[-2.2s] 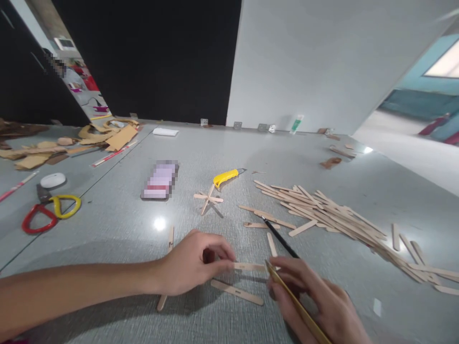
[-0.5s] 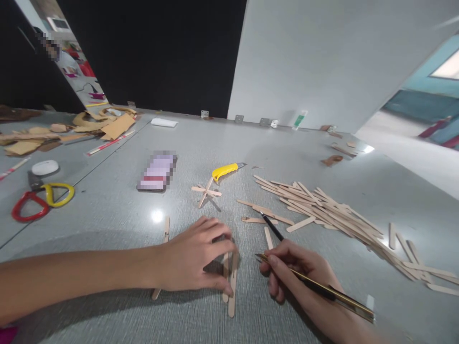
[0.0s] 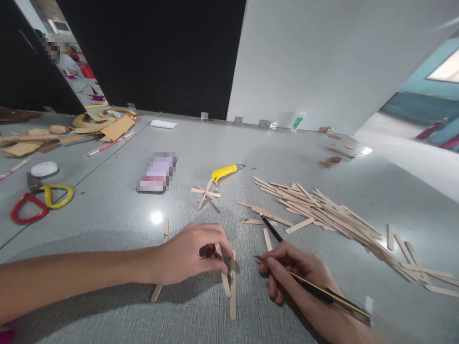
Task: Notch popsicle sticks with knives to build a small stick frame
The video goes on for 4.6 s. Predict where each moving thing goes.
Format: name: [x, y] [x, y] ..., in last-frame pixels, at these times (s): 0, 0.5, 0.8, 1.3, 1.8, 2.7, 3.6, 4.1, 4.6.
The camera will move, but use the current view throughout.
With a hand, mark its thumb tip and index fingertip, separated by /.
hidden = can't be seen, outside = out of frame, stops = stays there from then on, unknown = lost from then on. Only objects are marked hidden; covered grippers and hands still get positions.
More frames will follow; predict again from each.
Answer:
gold and black craft knife: [314, 289] [254, 291] [297, 299] [321, 299] [303, 313] [296, 320] [294, 321] stops
popsicle stick with slot mark: [223, 270] [223, 280] [229, 284] [250, 292] stops
wooden popsicle stick: [233, 286] [233, 284] [264, 251] stops
left hand: [247, 260]/[246, 251] [245, 264]/[238, 261] [245, 270]/[248, 275] [249, 275]/[257, 270] [247, 274]/[256, 274] [242, 272]/[255, 267] [238, 268]/[252, 265] stops
right hand: [278, 244]/[278, 259] [267, 294]/[249, 279] [288, 254]/[276, 242] [273, 261]/[285, 283] [269, 264]/[275, 293] [271, 270]/[280, 298] [273, 271]/[280, 300] [276, 273]/[283, 302] [276, 276]/[284, 302]

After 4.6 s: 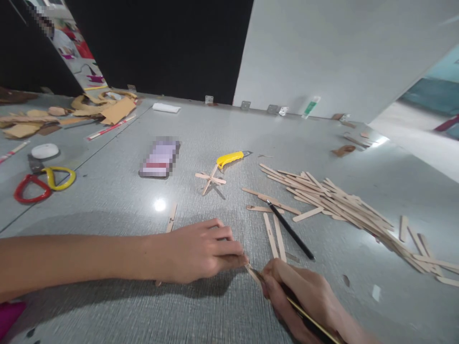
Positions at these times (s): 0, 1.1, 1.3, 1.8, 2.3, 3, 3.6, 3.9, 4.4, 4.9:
gold and black craft knife: [300, 308] [308, 305] [309, 305] [307, 308] [310, 309] [309, 310] [303, 308] stops
left hand: [244, 251]/[259, 250] [246, 253]/[260, 253] [246, 254]/[260, 252] [246, 254]/[259, 253] [247, 254]/[250, 250] [245, 252]/[253, 249] [246, 253]/[250, 249] [244, 253]/[256, 249] stops
right hand: [283, 262]/[289, 287] [279, 256]/[285, 282] [279, 256]/[285, 281] [270, 256]/[286, 278] [272, 251]/[291, 276] [274, 255]/[292, 280] [277, 256]/[290, 281] stops

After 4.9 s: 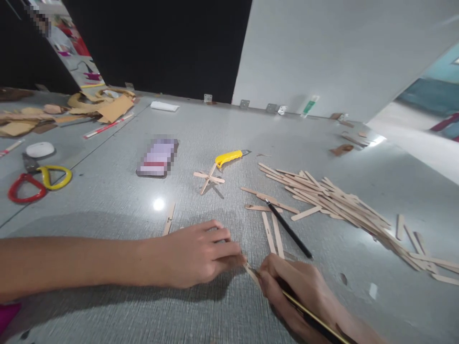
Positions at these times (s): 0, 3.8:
gold and black craft knife: [302, 308] [274, 237]
popsicle stick with slot mark: [251, 272] [235, 231]
left hand: [243, 253]/[256, 250] [269, 236]/[266, 220]
right hand: [275, 257]/[286, 283] [297, 231]/[275, 210]

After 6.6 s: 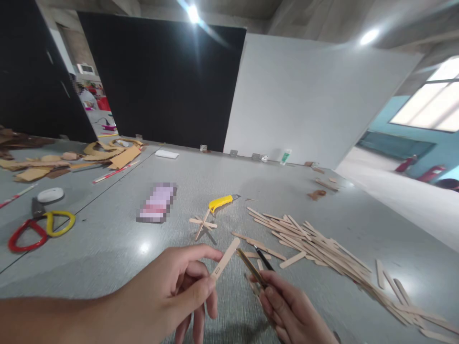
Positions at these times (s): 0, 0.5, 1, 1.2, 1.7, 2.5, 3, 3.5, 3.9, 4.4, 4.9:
gold and black craft knife: hidden hidden hidden [283, 283] [311, 295] [293, 328] [290, 309] [291, 340] [288, 328] [286, 333] outside
popsicle stick with slot mark: [221, 266] [221, 266] [221, 267] [224, 277] [228, 308] [229, 318] [230, 320] [234, 321] [234, 323] [232, 321] [231, 322]
left hand: [238, 263]/[244, 249] [238, 264]/[243, 250] [239, 265]/[243, 259] [240, 277]/[236, 284] [243, 300]/[245, 288] [243, 331]/[256, 279] [232, 336]/[252, 319] [222, 327]/[250, 331] [219, 321]/[251, 336] [219, 313]/[252, 336] [218, 311]/[250, 337]

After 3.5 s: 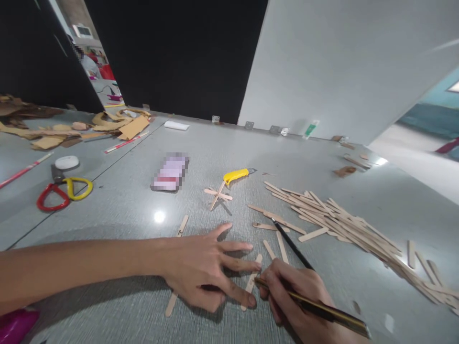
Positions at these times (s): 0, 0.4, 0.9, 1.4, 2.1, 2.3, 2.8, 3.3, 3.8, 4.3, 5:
gold and black craft knife: [312, 306] [309, 295] [307, 299] [308, 313] [309, 307] [310, 306] [307, 308] [313, 290] [306, 310] [316, 307] [306, 312]
popsicle stick with slot mark: [252, 282] [252, 284] [250, 282] [249, 283] [249, 282] [249, 283] [249, 282] [244, 280] [227, 285] [248, 281] [247, 284]
wooden popsicle stick: [171, 303] [171, 303] [171, 303] [171, 303] [171, 303] [171, 303] [171, 303] [171, 303] [189, 290] [194, 291] [194, 291]
left hand: [241, 286]/[267, 292] [237, 281]/[269, 296] [238, 274]/[270, 297] [236, 273]/[268, 297] [238, 277]/[267, 293] [239, 277]/[267, 292] [239, 276]/[267, 293] [243, 279]/[264, 288] [247, 264]/[254, 266] [252, 261]/[260, 270] [244, 251]/[260, 275]
right hand: [275, 256]/[283, 289] [273, 253]/[283, 283] [273, 256]/[283, 286] [272, 265]/[288, 291] [274, 260]/[289, 287] [274, 260]/[288, 288] [273, 263]/[285, 288] [280, 250]/[288, 276] [283, 272]/[281, 271] [299, 263]/[288, 289] [298, 284]/[276, 281]

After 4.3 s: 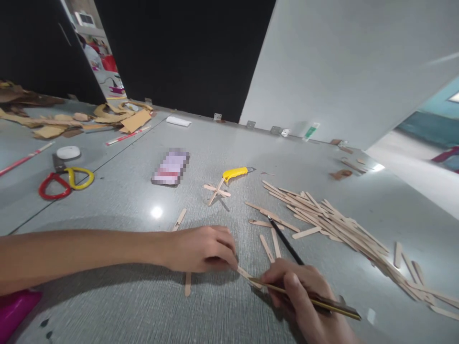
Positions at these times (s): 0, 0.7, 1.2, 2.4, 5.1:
gold and black craft knife: [305, 297] [296, 301] [285, 305] [283, 304] [273, 299]
left hand: [247, 254]/[254, 263] [240, 245]/[254, 267] [242, 239]/[254, 258] [243, 243]/[253, 257] [240, 242]/[249, 254]
right hand: [292, 256]/[280, 281] [290, 275]/[269, 273] [278, 279]/[271, 281] [277, 275]/[270, 284] [280, 280]/[270, 288]

